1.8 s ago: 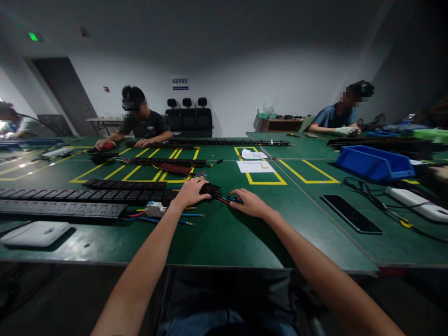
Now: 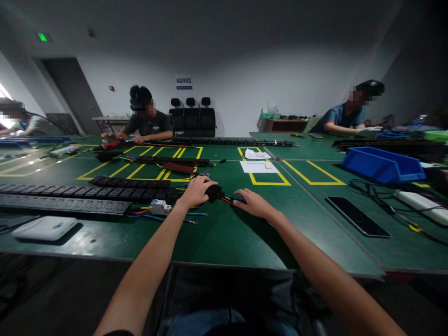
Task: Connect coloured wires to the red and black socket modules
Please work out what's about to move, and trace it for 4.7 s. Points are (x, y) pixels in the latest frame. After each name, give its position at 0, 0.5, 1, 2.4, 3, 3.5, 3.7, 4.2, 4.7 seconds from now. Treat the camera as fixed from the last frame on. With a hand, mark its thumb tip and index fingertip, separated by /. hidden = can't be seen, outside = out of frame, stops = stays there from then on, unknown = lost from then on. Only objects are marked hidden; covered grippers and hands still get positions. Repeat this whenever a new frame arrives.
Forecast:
left hand: (205, 195)/(217, 183) (206, 194)/(217, 184) (214, 199)/(215, 184) (223, 197)/(218, 183) stops

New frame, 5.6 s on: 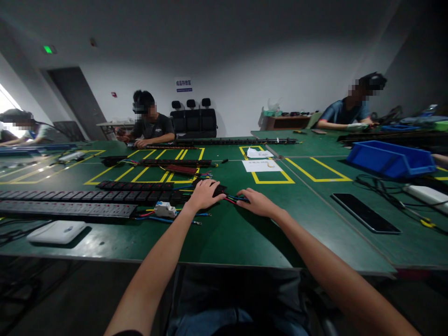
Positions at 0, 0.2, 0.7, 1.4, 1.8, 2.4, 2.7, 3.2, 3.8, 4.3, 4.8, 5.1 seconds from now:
right hand: (238, 202)/(237, 197) (237, 202)/(237, 197) (237, 202)/(237, 197) (238, 202)/(237, 197) (238, 202)/(237, 197) (253, 183)/(257, 196) (244, 192)/(255, 204) (245, 194)/(254, 204) stops

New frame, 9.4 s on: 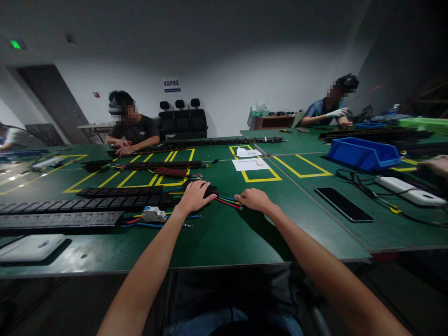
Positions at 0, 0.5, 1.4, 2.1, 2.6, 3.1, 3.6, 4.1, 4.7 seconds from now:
right hand: (235, 197)/(243, 204) (235, 196)/(243, 204) (242, 187)/(250, 196) (243, 194)/(250, 199) stops

